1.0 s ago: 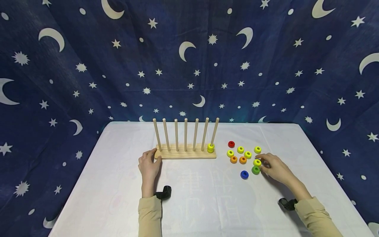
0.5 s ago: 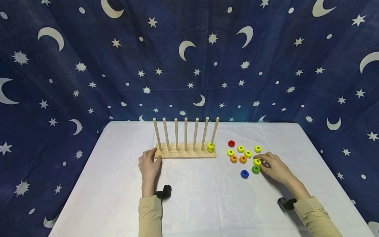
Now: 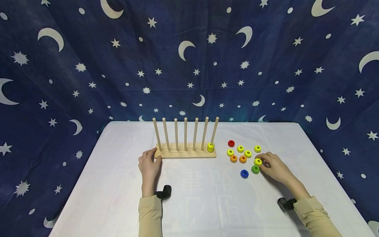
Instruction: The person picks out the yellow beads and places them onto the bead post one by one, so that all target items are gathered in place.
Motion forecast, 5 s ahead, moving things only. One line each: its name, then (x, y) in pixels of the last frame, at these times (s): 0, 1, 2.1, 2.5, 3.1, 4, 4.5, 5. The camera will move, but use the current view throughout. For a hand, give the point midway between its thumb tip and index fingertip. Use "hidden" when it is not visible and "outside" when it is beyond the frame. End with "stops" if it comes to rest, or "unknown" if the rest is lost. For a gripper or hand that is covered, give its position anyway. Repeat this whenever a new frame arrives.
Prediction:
yellow bead: (258, 161) (262, 158) (261, 153) (257, 148) (251, 141) (244, 133) (240, 129) (235, 126)
right hand: (260, 163) (264, 160) (263, 153) (259, 148) (252, 142) (245, 133) (240, 130) (236, 126)

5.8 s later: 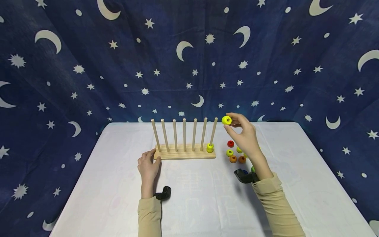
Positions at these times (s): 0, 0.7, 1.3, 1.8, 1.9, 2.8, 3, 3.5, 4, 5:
yellow bead: (227, 120) (220, 117) (218, 116) (218, 117) (218, 117) (215, 122) (211, 143) stops
right hand: (228, 120) (220, 117) (218, 116) (217, 117) (217, 118) (218, 119) (219, 120) (223, 125) (229, 132) (243, 143)

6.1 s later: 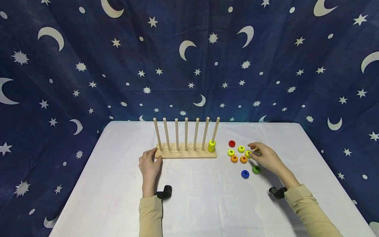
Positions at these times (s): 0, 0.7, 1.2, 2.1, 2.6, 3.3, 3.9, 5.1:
yellow bead: (248, 154) (248, 154) (248, 154) (249, 154) (251, 154) (254, 153) (254, 150) (247, 142)
right hand: (251, 150) (250, 153) (250, 154) (250, 155) (252, 154) (256, 153) (256, 151) (247, 143)

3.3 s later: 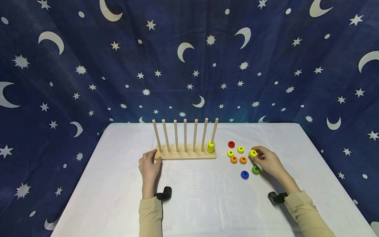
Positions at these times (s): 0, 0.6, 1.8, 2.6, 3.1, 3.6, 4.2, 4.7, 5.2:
yellow bead: (253, 153) (253, 151) (246, 143) (237, 137) (231, 130) (225, 124) (221, 119) (218, 117) (217, 118)
right hand: (255, 154) (256, 152) (246, 143) (238, 137) (232, 131) (226, 124) (221, 119) (219, 117) (217, 118)

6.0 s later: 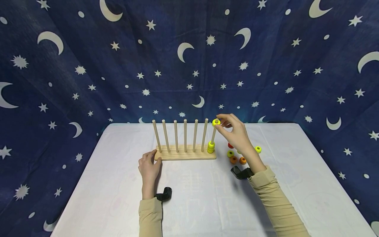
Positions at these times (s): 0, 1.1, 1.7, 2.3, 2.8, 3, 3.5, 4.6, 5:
yellow bead: (216, 122) (212, 142) stops
right hand: (217, 121) (227, 134) (232, 143) (231, 151) (230, 153) (230, 154) (230, 154) (229, 150) (229, 148)

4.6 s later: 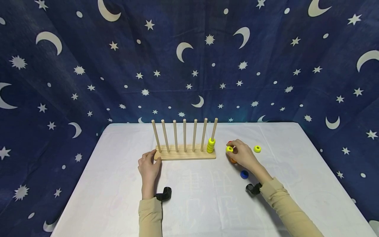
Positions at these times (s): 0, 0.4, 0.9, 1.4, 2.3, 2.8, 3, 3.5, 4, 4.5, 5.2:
yellow bead: (230, 149) (229, 147) (229, 145) (230, 142) (227, 135) (224, 130) (223, 127) (220, 122) (219, 118) (217, 118) (216, 121)
right hand: (229, 150) (229, 148) (229, 145) (229, 142) (226, 135) (223, 129) (222, 127) (220, 121) (218, 118) (217, 117) (216, 120)

